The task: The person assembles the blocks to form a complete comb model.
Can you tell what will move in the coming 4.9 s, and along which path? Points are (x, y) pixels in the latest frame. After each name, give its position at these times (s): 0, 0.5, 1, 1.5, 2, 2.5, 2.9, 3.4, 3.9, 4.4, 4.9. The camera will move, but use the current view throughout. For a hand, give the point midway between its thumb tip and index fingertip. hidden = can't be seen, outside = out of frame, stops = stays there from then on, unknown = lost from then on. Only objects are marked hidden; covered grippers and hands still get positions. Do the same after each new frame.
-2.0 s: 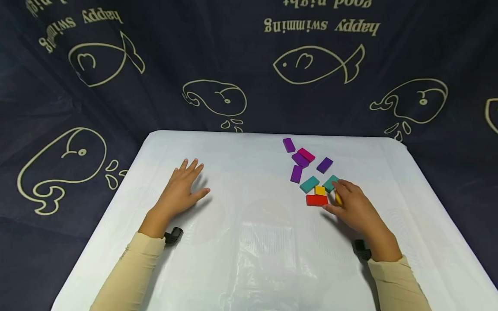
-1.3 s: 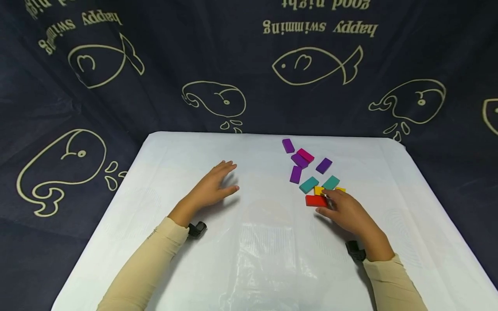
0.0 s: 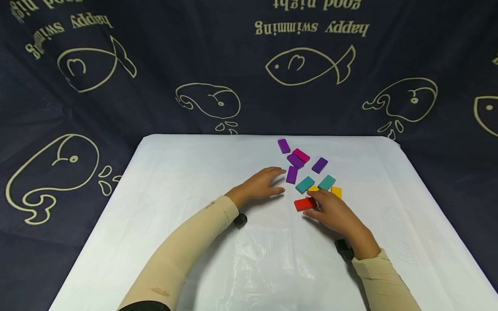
purple rectangular block: (292, 175) (292, 175) (292, 175) (293, 176) (292, 177) (291, 177) (282, 172) (258, 160) (247, 157) stops
left hand: (286, 181) (292, 177) (294, 176) (294, 177) (293, 178) (292, 179) (283, 172) (258, 160) (246, 157) stops

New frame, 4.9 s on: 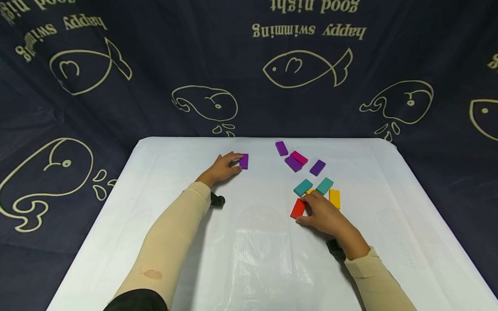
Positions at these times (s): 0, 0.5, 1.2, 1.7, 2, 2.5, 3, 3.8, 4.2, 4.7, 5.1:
red rectangular block: (298, 209) (298, 209) (297, 207) (281, 195) (266, 186) (247, 176) (244, 177) stops
right hand: (299, 212) (300, 211) (299, 208) (283, 195) (267, 186) (248, 176) (245, 177) (244, 176) stops

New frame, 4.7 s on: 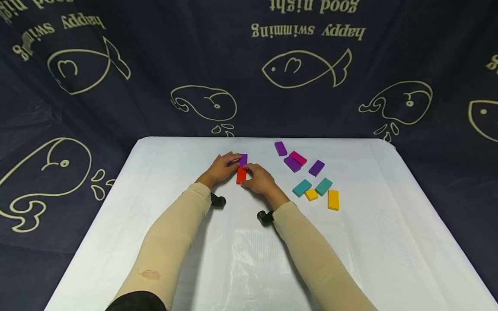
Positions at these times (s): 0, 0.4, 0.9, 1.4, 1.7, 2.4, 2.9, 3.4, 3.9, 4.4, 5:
left hand: (241, 160) (240, 160) (241, 171) stops
right hand: (242, 175) (244, 173) (245, 175) (250, 175) (269, 177) (305, 183) (307, 186) (304, 189) (303, 189) (304, 189) (300, 185)

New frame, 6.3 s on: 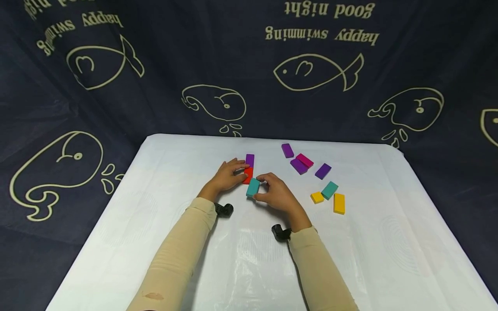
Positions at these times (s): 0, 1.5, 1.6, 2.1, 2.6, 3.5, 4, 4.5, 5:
right hand: (255, 189) (248, 192) (248, 192) (249, 192) (249, 191) (250, 191) (250, 191) (263, 188) (304, 190)

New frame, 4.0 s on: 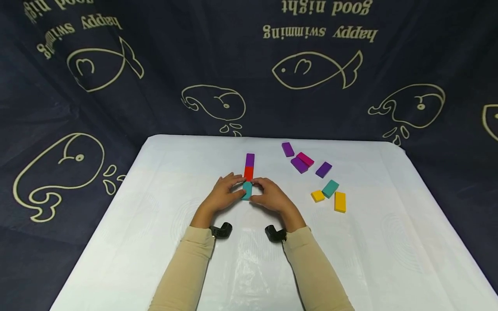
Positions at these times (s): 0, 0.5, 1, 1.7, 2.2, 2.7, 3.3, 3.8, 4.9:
small yellow square block: (317, 196) (317, 196) (317, 196) (318, 196) (315, 198) (314, 199) (312, 199) (300, 198) (267, 202)
right hand: (251, 191) (263, 187) (304, 189) (320, 198) (317, 201) (317, 200) (317, 199) (305, 199) (271, 202)

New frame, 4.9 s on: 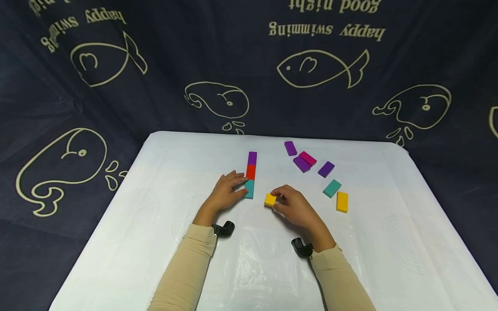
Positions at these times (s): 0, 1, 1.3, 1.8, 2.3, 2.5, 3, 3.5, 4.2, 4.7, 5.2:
small yellow square block: (270, 200) (249, 202) stops
right hand: (273, 201) (251, 204) (250, 204) (250, 203) (250, 204) (250, 204) (261, 199) (307, 192) (337, 193) stops

